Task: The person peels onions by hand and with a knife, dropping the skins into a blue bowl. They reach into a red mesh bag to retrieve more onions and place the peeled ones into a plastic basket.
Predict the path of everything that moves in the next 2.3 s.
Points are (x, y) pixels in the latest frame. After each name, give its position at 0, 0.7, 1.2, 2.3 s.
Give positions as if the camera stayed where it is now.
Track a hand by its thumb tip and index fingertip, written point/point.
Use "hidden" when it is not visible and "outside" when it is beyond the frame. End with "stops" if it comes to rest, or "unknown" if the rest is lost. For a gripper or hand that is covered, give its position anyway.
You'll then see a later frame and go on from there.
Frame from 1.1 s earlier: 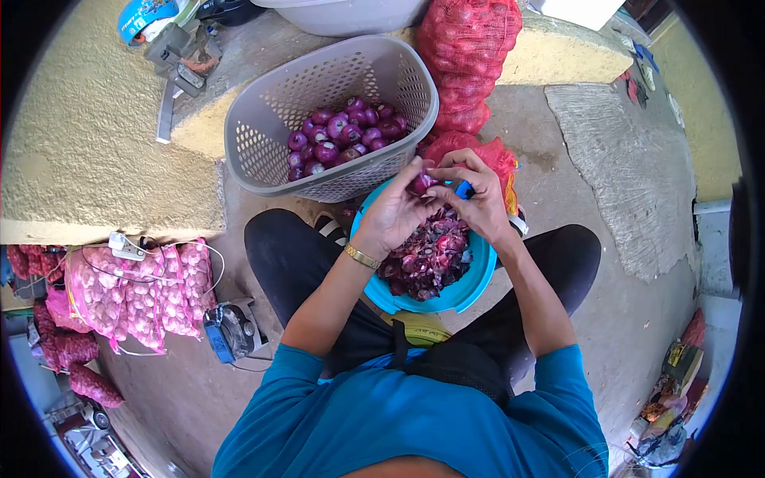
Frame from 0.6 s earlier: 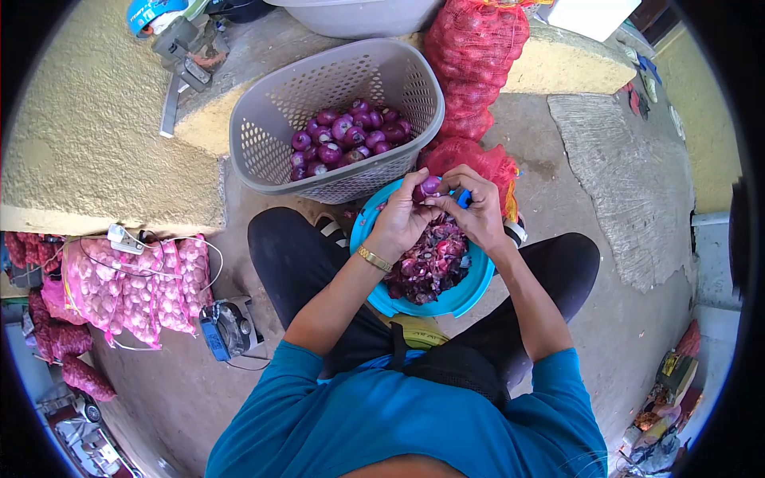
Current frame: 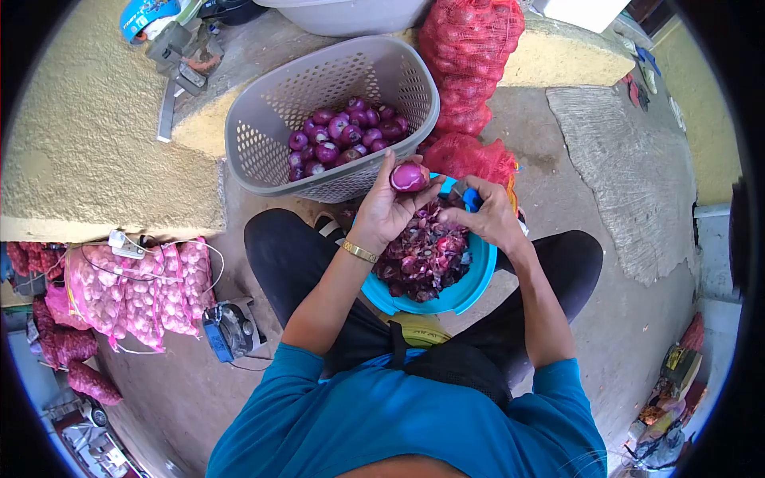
red onion: (409, 177) (408, 181) (411, 188) (413, 192)
blue-handled knife: (470, 197) (453, 175) (447, 192) (444, 196)
left hand: (386, 150)/(417, 159) (385, 148)/(423, 163) (394, 152)/(429, 172) (392, 154)/(427, 179)
right hand: (442, 217)/(453, 208) (453, 177)/(454, 186) (432, 207)/(452, 195) (433, 211)/(435, 184)

